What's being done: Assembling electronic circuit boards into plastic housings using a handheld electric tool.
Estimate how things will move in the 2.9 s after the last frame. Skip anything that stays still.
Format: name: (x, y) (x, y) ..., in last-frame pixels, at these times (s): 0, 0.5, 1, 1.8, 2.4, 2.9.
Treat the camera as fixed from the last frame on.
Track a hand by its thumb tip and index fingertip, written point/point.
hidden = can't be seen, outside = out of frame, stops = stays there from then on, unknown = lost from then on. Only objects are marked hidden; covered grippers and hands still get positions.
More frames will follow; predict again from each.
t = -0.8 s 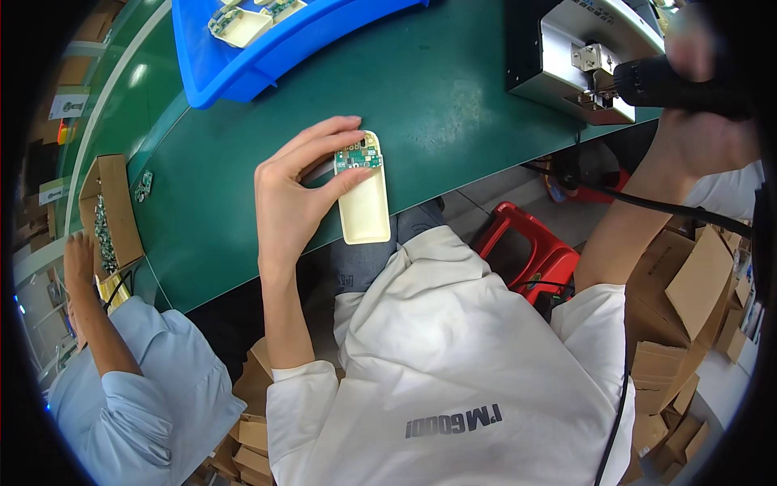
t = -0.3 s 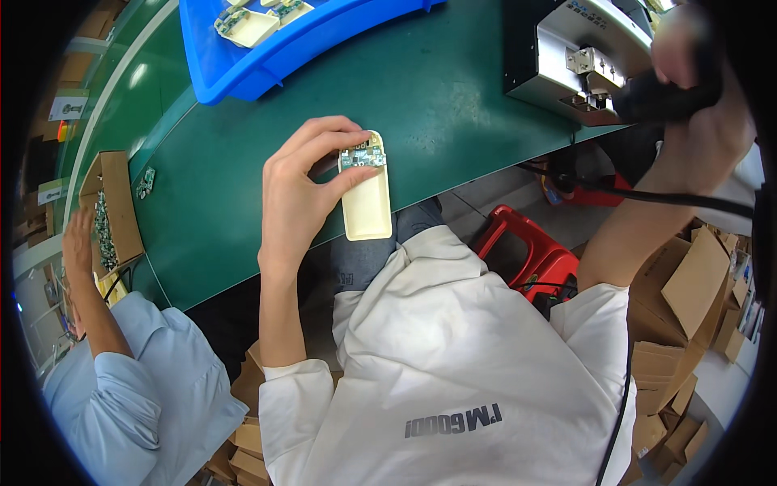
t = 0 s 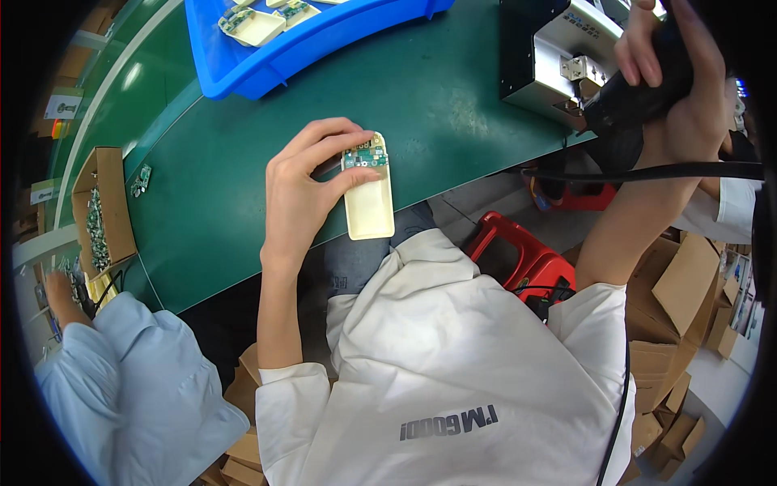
black electric screwdriver: (643, 87) (686, 92) (692, 82) (664, 105) (549, 32) (543, 33)
cream plastic housing with green circuit board: (367, 186) (366, 186) (397, 180) (408, 179) (412, 180) (414, 179)
left hand: (367, 167)/(365, 138) (374, 169)/(368, 139) (392, 161)/(385, 135) (406, 160)/(397, 130) (416, 161)/(403, 132) (419, 162)/(407, 132)

